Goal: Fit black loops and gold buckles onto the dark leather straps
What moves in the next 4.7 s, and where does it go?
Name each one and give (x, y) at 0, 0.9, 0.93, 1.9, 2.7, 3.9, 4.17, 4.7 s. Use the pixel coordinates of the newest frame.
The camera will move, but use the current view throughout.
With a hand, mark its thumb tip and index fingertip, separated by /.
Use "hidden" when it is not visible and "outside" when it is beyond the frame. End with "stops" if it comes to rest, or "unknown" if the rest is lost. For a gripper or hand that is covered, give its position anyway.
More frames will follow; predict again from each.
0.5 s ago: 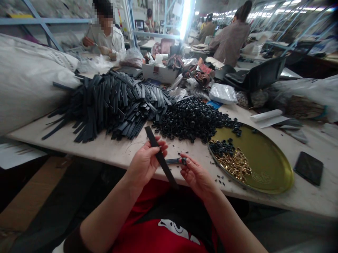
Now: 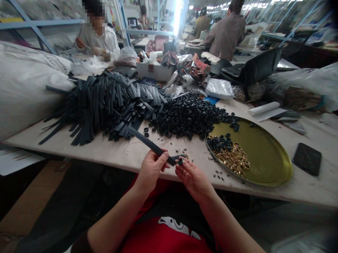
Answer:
dark leather strap: (153, 147) (158, 174) (158, 185) (183, 160) (183, 168) (191, 156) (189, 165) (178, 165)
small black loop: (180, 162) (187, 166) (187, 166) hidden hidden hidden hidden hidden
gold buckle: hidden hidden hidden hidden (199, 169) (198, 163) (195, 165) (187, 170)
left hand: (170, 154)/(168, 153) (169, 163)/(177, 164) (168, 162)/(177, 165) (186, 163)/(185, 169) (183, 168)/(184, 177) (197, 161)/(195, 162) (191, 169)/(191, 172) (186, 170)/(185, 172)
right hand: (182, 161)/(182, 158) (188, 163)/(186, 155) (188, 164)/(186, 156) (220, 147)/(222, 148) (200, 161)/(201, 164) (200, 163)/(197, 163) (193, 171)/(187, 169) (188, 170)/(185, 171)

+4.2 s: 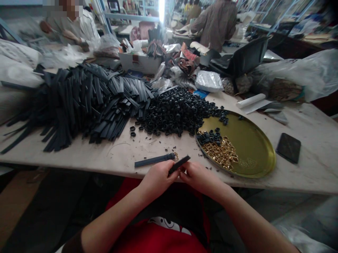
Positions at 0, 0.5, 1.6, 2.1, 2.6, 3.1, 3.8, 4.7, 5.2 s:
dark leather strap: (176, 166) (164, 168) (168, 172) (170, 173) (168, 177) (169, 173) (169, 175) (169, 177) (168, 178)
gold buckle: (183, 166) (174, 173) (175, 164) (165, 175) (166, 184) (167, 180) (166, 179) (166, 184) (166, 181)
left hand: (178, 171)/(179, 173) (172, 173)/(172, 174) (167, 175)/(171, 181) (166, 181)/(169, 178) (167, 182)/(164, 188) (170, 178)/(167, 185) (166, 178)/(165, 186) (162, 180)/(163, 189) (169, 184)/(167, 191)
right hand: (181, 172)/(176, 170) (174, 173)/(172, 174) (176, 164)/(169, 160) (166, 178)/(164, 173) (170, 177)/(171, 182) (169, 174)/(170, 179) (169, 175)/(169, 179) (169, 178)/(169, 181) (169, 178)/(170, 182)

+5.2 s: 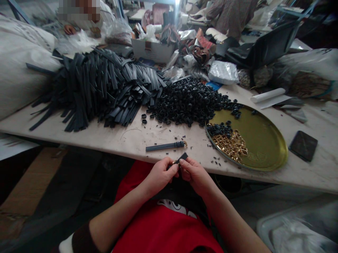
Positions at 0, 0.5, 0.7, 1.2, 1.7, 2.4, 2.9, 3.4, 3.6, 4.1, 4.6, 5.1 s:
dark leather strap: (179, 160) (181, 162) (180, 159) (182, 156) (185, 160) (176, 153) (180, 153) (183, 154) (183, 159) (181, 148) (178, 140) (176, 141)
small black loop: hidden hidden hidden hidden hidden (192, 154) (185, 150) (190, 152) (188, 158) (188, 144) (183, 135) (181, 137)
left hand: (180, 165)/(177, 171) (179, 168)/(176, 172) (178, 165)/(175, 170) (176, 161)/(174, 167) (182, 166)/(177, 172) (178, 154)/(176, 161) (183, 155)/(182, 163) (185, 155)/(185, 162) (184, 161)/(183, 168) (184, 149)/(188, 151) (181, 139)/(185, 140) (179, 141)/(184, 144)
right hand: (180, 160)/(180, 165) (180, 164)/(182, 166) (180, 160)/(179, 162) (179, 156)/(181, 159) (182, 161)/(184, 164) (192, 155)/(190, 144) (187, 146)/(182, 135) (188, 144)/(185, 136) (182, 151)/(180, 139) (195, 121)/(191, 136) (191, 129)/(180, 129) (185, 132)/(180, 134)

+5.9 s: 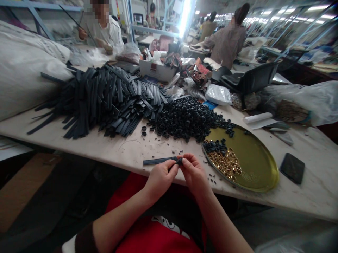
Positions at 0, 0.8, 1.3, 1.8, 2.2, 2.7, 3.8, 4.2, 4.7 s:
dark leather strap: (174, 165) (170, 165) (166, 175) (169, 183) (168, 177) (160, 157) (156, 157) stops
gold buckle: hidden (170, 162) (179, 173) (186, 184) (182, 179) hidden (175, 154) stops
small black loop: (180, 162) (174, 164) (174, 177) (172, 184) (171, 177) (165, 156) hidden hidden hidden
left hand: (177, 165)/(180, 168) (172, 165)/(169, 160) (173, 176)/(172, 176) (173, 188)/(177, 184) (172, 180)/(173, 178) (162, 147)/(162, 151) (163, 187)/(164, 166) (156, 145)/(168, 154) (165, 149)/(166, 152)
right hand: (183, 160)/(184, 157) (181, 159)/(178, 156) (176, 176)/(176, 178) (175, 184)/(174, 183) (174, 174)/(171, 172) (169, 153)/(166, 152) (162, 165)/(162, 171) (166, 157)/(162, 161) (186, 139)/(188, 140)

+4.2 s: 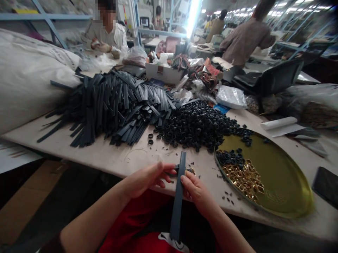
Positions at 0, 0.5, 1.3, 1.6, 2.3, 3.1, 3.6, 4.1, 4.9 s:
dark leather strap: (178, 197) (169, 187) (185, 178) (188, 183) (186, 172) (190, 179) (182, 182) (184, 188) (186, 187)
small black loop: hidden hidden (201, 165) (194, 177) hidden hidden hidden hidden hidden
gold buckle: hidden hidden hidden hidden hidden (198, 185) (189, 190) (189, 195) (192, 183)
left hand: (167, 162)/(179, 169) (175, 162)/(177, 166) (190, 177)/(191, 182) (189, 185)/(191, 192) (187, 175)/(184, 184) (199, 191)/(195, 184) (190, 195)/(189, 192) (192, 198)/(191, 198) (183, 192)/(185, 200)
right hand: (178, 176)/(173, 178) (197, 148)/(200, 150) (203, 166)/(204, 165) (196, 176)/(195, 173) (217, 174)/(218, 173) (199, 176)/(196, 183) (191, 197)/(188, 186) (190, 198)/(187, 181) (194, 183)/(193, 183)

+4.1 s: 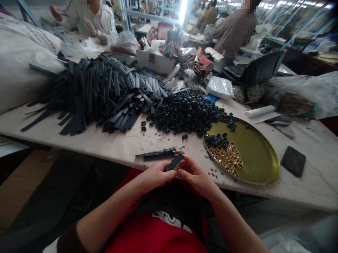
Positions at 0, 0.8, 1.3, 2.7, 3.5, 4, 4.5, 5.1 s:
dark leather strap: (173, 164) (175, 164) (175, 167) (177, 167) (172, 153) (172, 160) (178, 164) (173, 163)
gold buckle: (177, 169) (180, 160) (173, 171) (173, 168) hidden hidden hidden hidden
small black loop: (186, 136) (186, 136) (186, 136) (186, 136) (189, 136) (179, 157) (181, 162) (178, 161)
left hand: (179, 171)/(179, 173) (172, 167)/(174, 175) (175, 171)/(171, 178) (176, 170)/(172, 179) (174, 155)/(172, 160) (174, 160)/(172, 164) (177, 163)/(173, 169) (174, 163)/(175, 167)
right hand: (178, 171)/(175, 158) (182, 159)/(181, 161) (178, 166)/(177, 171) (177, 169)/(178, 172) (189, 134)/(188, 137) (182, 156)/(176, 157) (184, 161)/(179, 155) (181, 156)/(180, 157)

